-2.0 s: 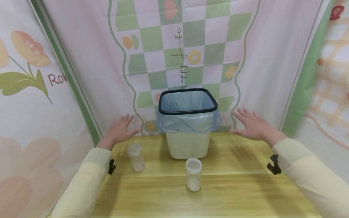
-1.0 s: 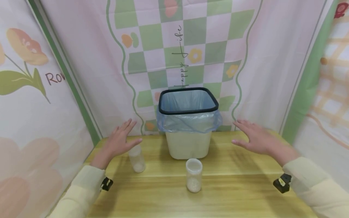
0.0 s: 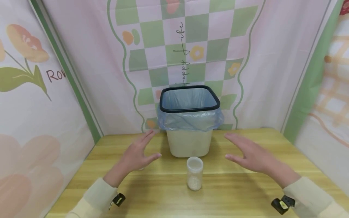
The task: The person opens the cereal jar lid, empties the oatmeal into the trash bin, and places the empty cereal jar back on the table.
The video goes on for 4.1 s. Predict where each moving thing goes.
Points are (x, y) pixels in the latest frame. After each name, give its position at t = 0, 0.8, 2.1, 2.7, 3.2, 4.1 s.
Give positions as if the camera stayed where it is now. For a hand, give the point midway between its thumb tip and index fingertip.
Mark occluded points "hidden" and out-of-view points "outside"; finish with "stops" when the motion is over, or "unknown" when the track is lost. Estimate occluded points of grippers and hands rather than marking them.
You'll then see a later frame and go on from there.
left hand: (166, 143) (184, 163) (201, 173) (204, 172) (202, 174) (201, 175)
right hand: (232, 145) (223, 157) (208, 164) (206, 164) (203, 165) (202, 164)

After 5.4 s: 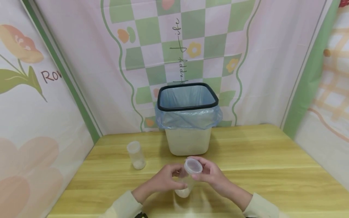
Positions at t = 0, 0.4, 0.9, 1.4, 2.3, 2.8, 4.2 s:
round translucent jar lid: (194, 166) (192, 163) (191, 161) (193, 163) (191, 162) stops
left hand: (195, 181) (195, 178) (195, 174) (197, 176) (195, 177) (195, 171) (194, 176)

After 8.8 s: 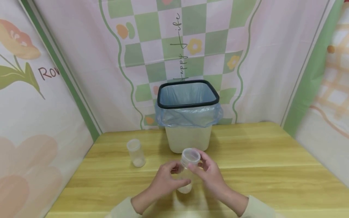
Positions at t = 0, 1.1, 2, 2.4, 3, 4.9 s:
round translucent jar lid: (191, 155) (205, 148) (219, 144) (228, 141) (233, 145) hidden
right hand: (197, 157) (211, 150) (226, 145) (235, 143) (241, 145) unknown

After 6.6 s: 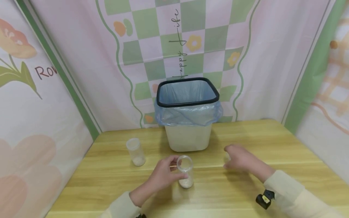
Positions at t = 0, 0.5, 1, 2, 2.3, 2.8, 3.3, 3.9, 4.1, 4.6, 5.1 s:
clear plastic cereal jar: (185, 172) (185, 172) (187, 173) (194, 172) (193, 172) (193, 173) (193, 172) (202, 166) (205, 163) (211, 158) (217, 150)
left hand: (193, 167) (192, 167) (192, 167) (193, 169) (193, 170) (193, 170) (191, 167) (183, 150) (178, 140) (174, 117) (176, 105)
right hand: (232, 159) (223, 164) (215, 164) (201, 172) (199, 171) (198, 171) (199, 172) (207, 166) (211, 163) (217, 158) (222, 151)

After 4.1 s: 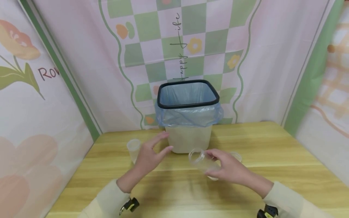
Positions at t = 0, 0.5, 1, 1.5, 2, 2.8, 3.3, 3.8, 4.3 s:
clear plastic cereal jar: (206, 164) (211, 159) (217, 151) (223, 137) (227, 110) (215, 79) (206, 76) (205, 80) (202, 83)
left hand: (179, 141) (175, 118) (177, 106) stops
right hand: (211, 164) (217, 159) (222, 152) (229, 138) (234, 114) (225, 82) (217, 77) (215, 80) (211, 79)

